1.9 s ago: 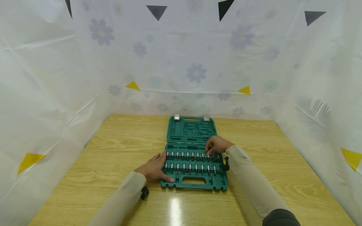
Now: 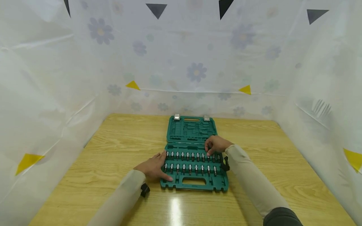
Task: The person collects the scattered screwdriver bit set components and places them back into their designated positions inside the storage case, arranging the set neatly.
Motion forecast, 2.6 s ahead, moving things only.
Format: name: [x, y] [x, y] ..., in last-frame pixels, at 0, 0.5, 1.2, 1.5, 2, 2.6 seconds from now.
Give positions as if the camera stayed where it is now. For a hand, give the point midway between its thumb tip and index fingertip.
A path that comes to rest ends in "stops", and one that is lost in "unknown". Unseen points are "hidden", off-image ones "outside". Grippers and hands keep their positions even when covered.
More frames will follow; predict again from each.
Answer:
left hand: [172, 164] [171, 152] [165, 138] [168, 136] [168, 135] [172, 139]
right hand: [208, 154] [215, 141] [219, 137] stops

